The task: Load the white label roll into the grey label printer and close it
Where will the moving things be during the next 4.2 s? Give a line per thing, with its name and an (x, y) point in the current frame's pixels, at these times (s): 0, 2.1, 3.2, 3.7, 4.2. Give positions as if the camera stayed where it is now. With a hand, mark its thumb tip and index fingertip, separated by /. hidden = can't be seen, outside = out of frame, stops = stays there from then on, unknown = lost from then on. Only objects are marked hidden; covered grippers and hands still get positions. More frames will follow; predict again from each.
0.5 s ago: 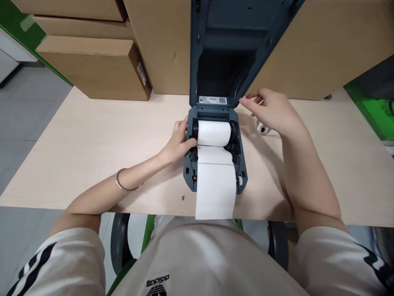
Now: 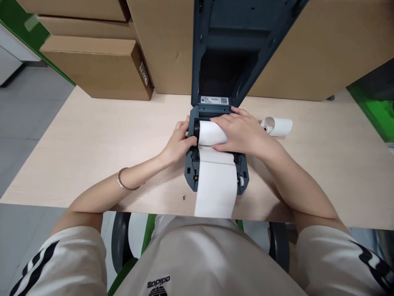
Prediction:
large white label roll: (214, 133) (249, 119) stops
small white paper roll: (276, 127) hidden (209, 149) (212, 152) (214, 146)
left hand: (194, 143)/(199, 121) (194, 142)/(196, 114) stops

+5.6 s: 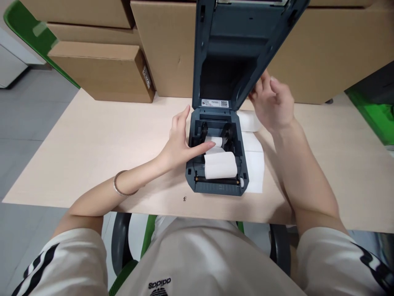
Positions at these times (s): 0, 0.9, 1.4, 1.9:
grey label printer's hinged lid: (235, 45) (229, 141) (240, 119) (223, 150)
small white paper roll: (215, 148) (217, 164) (218, 174) hidden
left hand: (210, 149)/(192, 104) (188, 219)/(173, 193) (207, 221)/(208, 202) (200, 171)/(210, 148)
right hand: (265, 77)/(246, 53) (237, 96)/(224, 96) (265, 95)/(226, 97) (238, 168)/(216, 117)

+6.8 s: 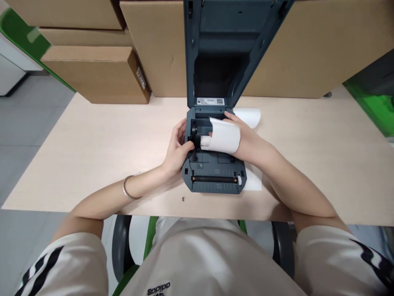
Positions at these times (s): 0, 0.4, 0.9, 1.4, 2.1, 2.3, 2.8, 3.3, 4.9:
large white label roll: (247, 118) (247, 118) (247, 118) (247, 118) (277, 124) (261, 132) (214, 131) (212, 133) (212, 134)
small white paper roll: (219, 139) (228, 124) (269, 124) (268, 113) stops
left hand: (192, 148)/(187, 120) (194, 147)/(187, 120) (194, 147)/(187, 120) (194, 147)/(189, 120) (192, 145)/(194, 118) (191, 146)/(194, 119) (191, 144)/(191, 119) (191, 145)/(193, 119) (180, 130)/(191, 117)
right hand: (212, 137)/(207, 140) (233, 133)/(225, 117) (271, 122)/(267, 117) (260, 123)/(258, 114) (267, 140)/(263, 118) (255, 151)/(243, 123) (214, 144)/(205, 123) (206, 170)/(201, 148) (267, 66)/(234, 56)

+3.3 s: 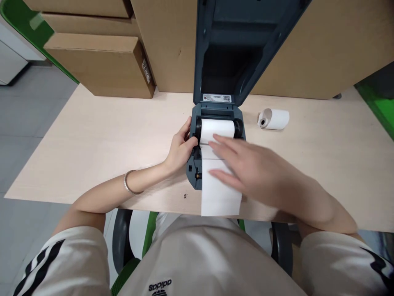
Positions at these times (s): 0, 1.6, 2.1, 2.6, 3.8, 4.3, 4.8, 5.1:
grey label printer's hinged lid: (238, 41) (237, 42) (246, 110) (224, 145) (223, 146) (224, 145) (240, 79) (253, 26)
left hand: (195, 142)/(197, 116) (185, 126)/(197, 113) (174, 117)/(193, 116) (196, 130)/(188, 105) unknown
right hand: (211, 168)/(205, 145) (281, 62)/(245, 51) (275, 63)/(236, 77) (228, 165)/(213, 103) (241, 160)/(229, 94) (242, 160)/(228, 92) unknown

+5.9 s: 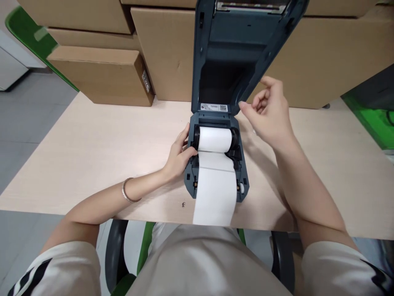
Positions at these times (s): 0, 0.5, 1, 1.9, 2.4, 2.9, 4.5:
large white label roll: (215, 139) (213, 139) (245, 123) (252, 133) stops
small white paper roll: (274, 123) (274, 123) (274, 123) (274, 123) (269, 123) (280, 114) (212, 158)
right hand: (234, 106)/(247, 78) (210, 149)/(206, 128) (233, 147)/(235, 112) (245, 132)/(246, 116) (259, 134)/(258, 128) (272, 120)/(273, 111) (235, 190)/(227, 203)

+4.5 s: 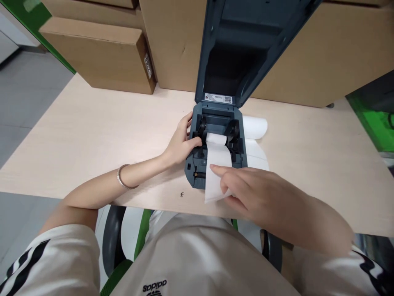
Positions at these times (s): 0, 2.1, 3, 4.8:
grey label printer's hinged lid: (243, 43) (225, 145) (224, 146) (264, 42)
right hand: (234, 181)/(226, 194) (230, 157)/(216, 105) (235, 180)/(218, 117) (269, 126)/(290, 58)

